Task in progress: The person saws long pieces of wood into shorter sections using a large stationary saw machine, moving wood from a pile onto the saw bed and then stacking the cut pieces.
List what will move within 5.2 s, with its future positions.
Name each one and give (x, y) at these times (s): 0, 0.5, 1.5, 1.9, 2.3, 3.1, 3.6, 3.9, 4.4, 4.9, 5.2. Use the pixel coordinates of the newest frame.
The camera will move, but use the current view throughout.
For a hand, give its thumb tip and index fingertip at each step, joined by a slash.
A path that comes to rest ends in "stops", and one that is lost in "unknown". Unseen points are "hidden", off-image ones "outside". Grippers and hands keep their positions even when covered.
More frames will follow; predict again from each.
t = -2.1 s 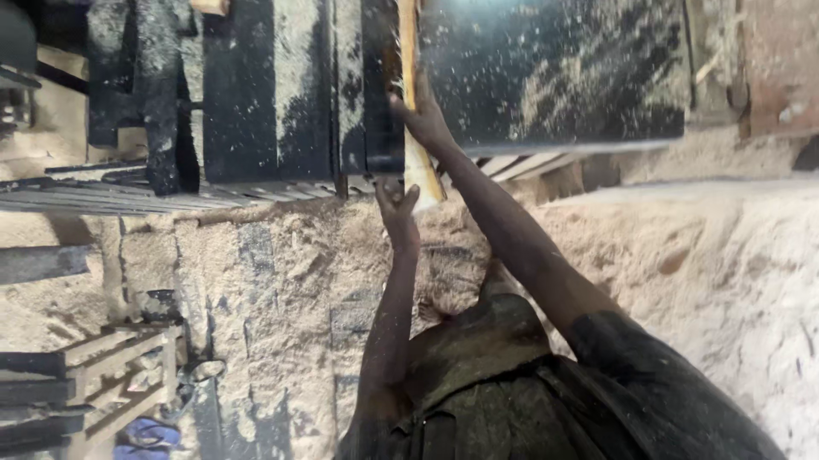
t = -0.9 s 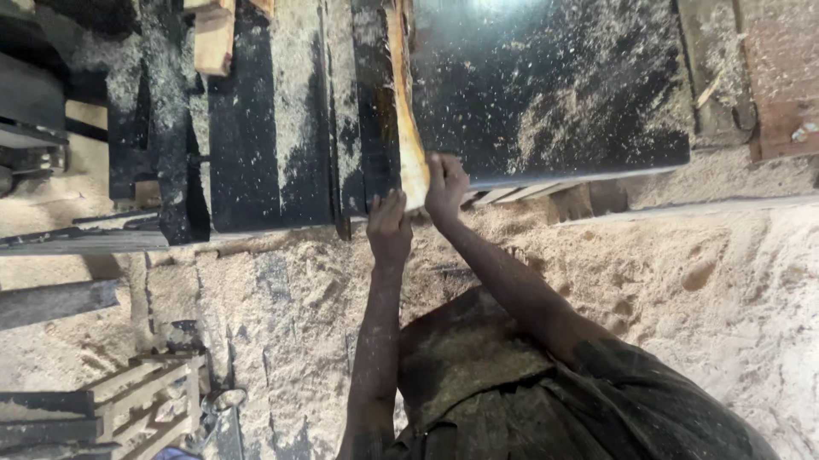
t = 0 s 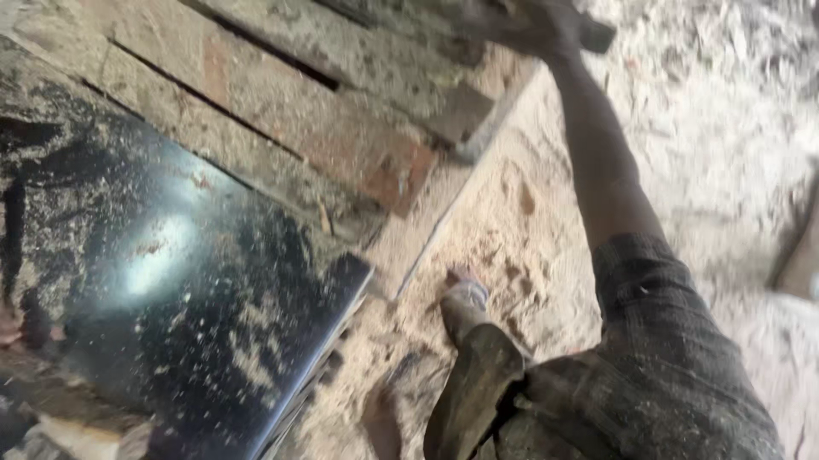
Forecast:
grey bark-covered wood slab: (384, 19) (393, 33) (228, 398) (150, 380) (33, 363) hidden hidden hidden hidden (123, 199) hidden
green mossy wood slab: (512, 15) (446, 26) (344, 205) (344, 205) (344, 205) (224, 354) (155, 310) (140, 207) (140, 207) (195, 170) (240, 194)
short green wood offcut: hidden hidden hidden hidden hidden hidden hidden (51, 356) (21, 368) stops
left hand: (387, 386)/(375, 369) (475, 101)/(476, 108) outside outside (83, 428)/outside (283, 444)/(226, 450) (156, 406)/(119, 417) (93, 362)/(53, 382) (107, 381)/(65, 404) (171, 438)/(137, 455) (182, 449)/outside
right hand: (516, 40)/outside (490, 112)/(490, 94) (255, 454)/(253, 393) (174, 454)/(154, 410) (181, 387)/(156, 328) (247, 414)/(241, 340) (176, 425)/(154, 383) (219, 361)/(203, 322) (224, 209)/(239, 177) (185, 200)/(191, 150) (257, 244)/(256, 192)

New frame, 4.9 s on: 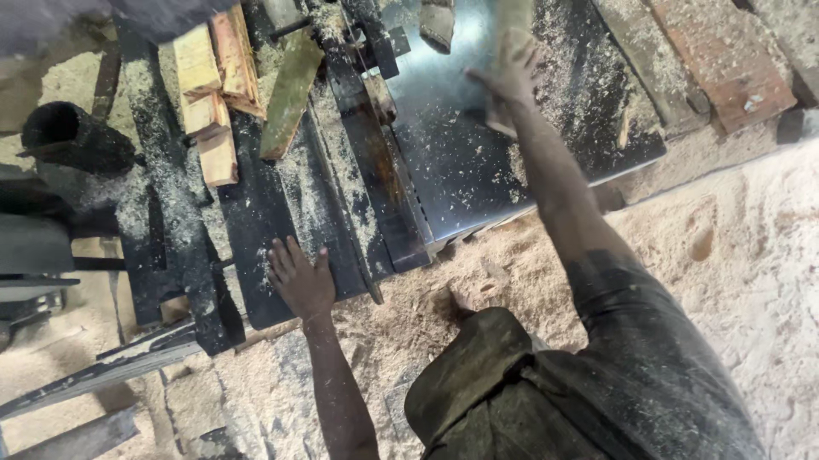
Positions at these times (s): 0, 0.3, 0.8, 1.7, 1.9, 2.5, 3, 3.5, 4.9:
grey bark-covered wood slab: (436, 23) hidden hidden hidden hidden hidden hidden (563, 61) (416, 263)
green mossy wood slab: (512, 45) (537, 95) (462, 284) (418, 282) (408, 247) (386, 175) (364, 143) (383, 165) hidden
left hand: (323, 246)/(287, 237) (325, 261)/(286, 252) (525, 459)/(496, 404) outside/(461, 403) (475, 423)/(448, 364) (433, 282)/(392, 243) (399, 202)/(364, 169) (457, 312)/(413, 285) (478, 446)/(475, 407)
right hand: (480, 63)/(524, 24) (499, 148)/(546, 104) (480, 419)/(498, 347) (420, 378)/(444, 312) (429, 369)/(439, 304) (409, 263)/(407, 214) (402, 158)/(400, 112) (557, 103)/(587, 71) (434, 398)/(449, 381)

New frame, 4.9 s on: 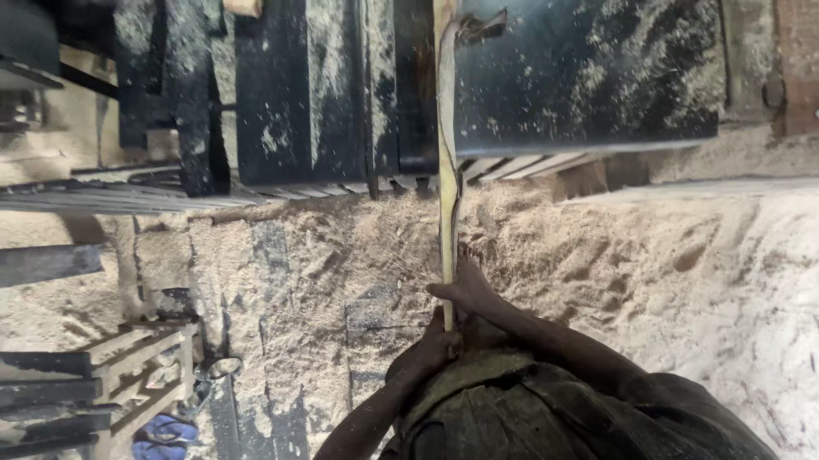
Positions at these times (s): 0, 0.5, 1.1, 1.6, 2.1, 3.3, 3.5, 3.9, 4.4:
grey bark-covered wood slab: (447, 153) (435, 90) (436, 70) (434, 47) (465, 44) hidden hidden hidden hidden
thin oil applicator stick: hidden hidden hidden hidden hidden outside outside (457, 78) (608, 140)
left hand: (459, 337)/(463, 306) (451, 247)/(457, 233) (449, 219)/(431, 189) (439, 146)/(434, 126) (431, 128)/(420, 101) (247, 185)/(245, 173) (257, 186)/(254, 178) (253, 189)/(246, 181) (257, 205)/(255, 195)
right hand: (430, 286)/(445, 277) (421, 190)/(453, 196) (431, 172)/(442, 147) (441, 146)/(442, 118) (434, 119)/(432, 96) (196, 7)/(199, 9) (202, 32)/(201, 37) (437, 111)/(435, 113) (552, 194)/(550, 189)

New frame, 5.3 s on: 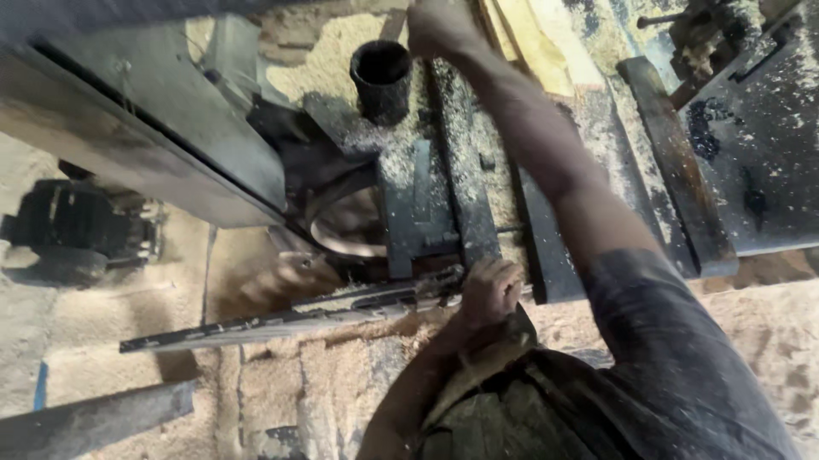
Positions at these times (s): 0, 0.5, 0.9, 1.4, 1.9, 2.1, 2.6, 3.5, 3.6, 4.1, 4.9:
thin oil applicator stick: (576, 120) (419, 79) (507, 79) (704, 84) (740, 97) (739, 91) (788, 82) outside outside outside outside
flat metal scraper: (421, 179) (421, 179) (421, 179) (421, 179) (416, 182) (414, 184) (415, 168) (364, 191) (383, 195) (367, 210) (370, 207)
left hand: (521, 284)/(520, 269) (528, 273)/(526, 260) (529, 286)/(526, 273) (501, 304)/(497, 291) (411, 202)/(385, 200) (416, 201)/(386, 194) (407, 191)/(403, 188) (367, 219)/(372, 219) (370, 211)/(374, 212) (371, 203)/(376, 206) (375, 202)/(380, 206)
right hand: (414, 57)/(420, 54) (431, 88)/(446, 99) (490, 136)/(484, 142) (681, 109)/(664, 101) (736, 98)/(739, 84) (753, 94)/(753, 90) (771, 105)/(765, 92) outside outside outside outside

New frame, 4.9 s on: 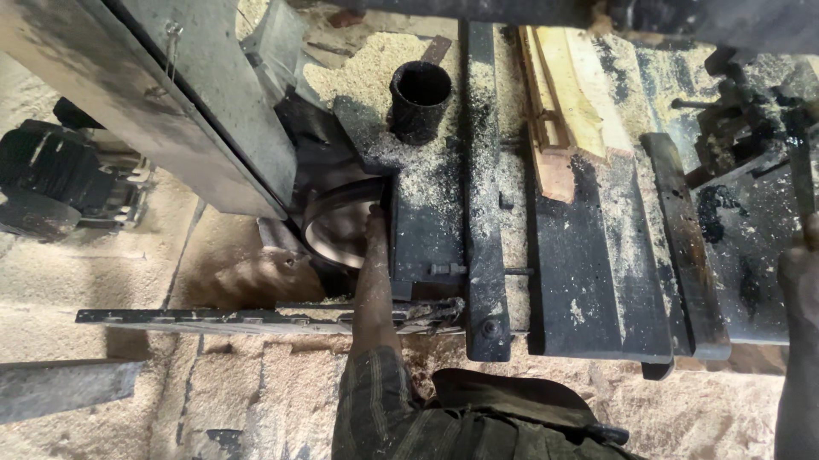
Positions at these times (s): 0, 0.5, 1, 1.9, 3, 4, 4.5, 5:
thin oil applicator stick: (804, 179) (527, 81) (479, 66) (479, 66) hidden hidden hidden hidden
flat metal scraper: (383, 199) (378, 220) (364, 144) hidden (668, 88) hidden hidden (625, 109)
left hand: (380, 199)/(383, 205) (367, 232)/(368, 236) (356, 162)/(365, 170) outside (610, 96)/(609, 78) (610, 83)/(605, 71) (590, 84)/(583, 75) (544, 140)/(541, 122)
right hand: (799, 249)/(797, 236) (581, 119)/(563, 108) (481, 126)/(483, 97) (544, 272)/(557, 247) (536, 275)/(541, 258) (526, 276)/(531, 259) (527, 277)/(531, 260) (572, 260)/(586, 246)

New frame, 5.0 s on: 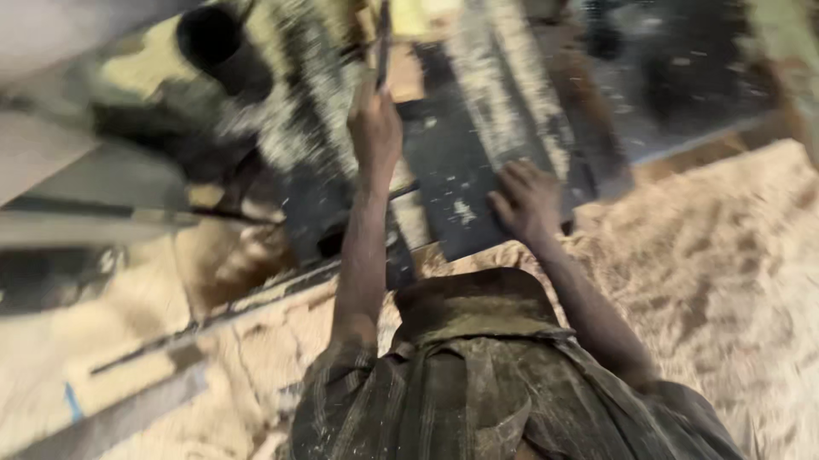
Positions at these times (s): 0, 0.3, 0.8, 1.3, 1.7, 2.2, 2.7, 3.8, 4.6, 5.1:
pale green slab with orange tip: (787, 64) (787, 64) (682, 89) (676, 170) (658, 257) (564, 180) (433, 163) (660, 64) stops
orange-brown wood slab: outside outside outside outside outside outside outside (683, 175) outside outside
short brown wood offcut: hidden hidden hidden hidden hidden hidden hidden hidden (395, 123) (379, 91)
left hand: (381, 93)/(369, 75) (272, 221)/(246, 209) (460, 285)/(455, 285) (672, 276)/(631, 264) (683, 381)/(615, 338) (588, 295)/(542, 250) (458, 287)/(414, 271) (505, 237)/(508, 227) (391, 146)/(357, 142) (406, 137)/(358, 133)
right hand: (489, 196)/(498, 173) (450, 223)/(450, 195) (673, 173)/(699, 128) (656, 256)/(659, 246) (648, 342)/(631, 333) (565, 283)/(551, 249) (521, 274)/(518, 217) (546, 246)/(535, 215) (769, 106)/(796, 80) (809, 81)/(816, 43)

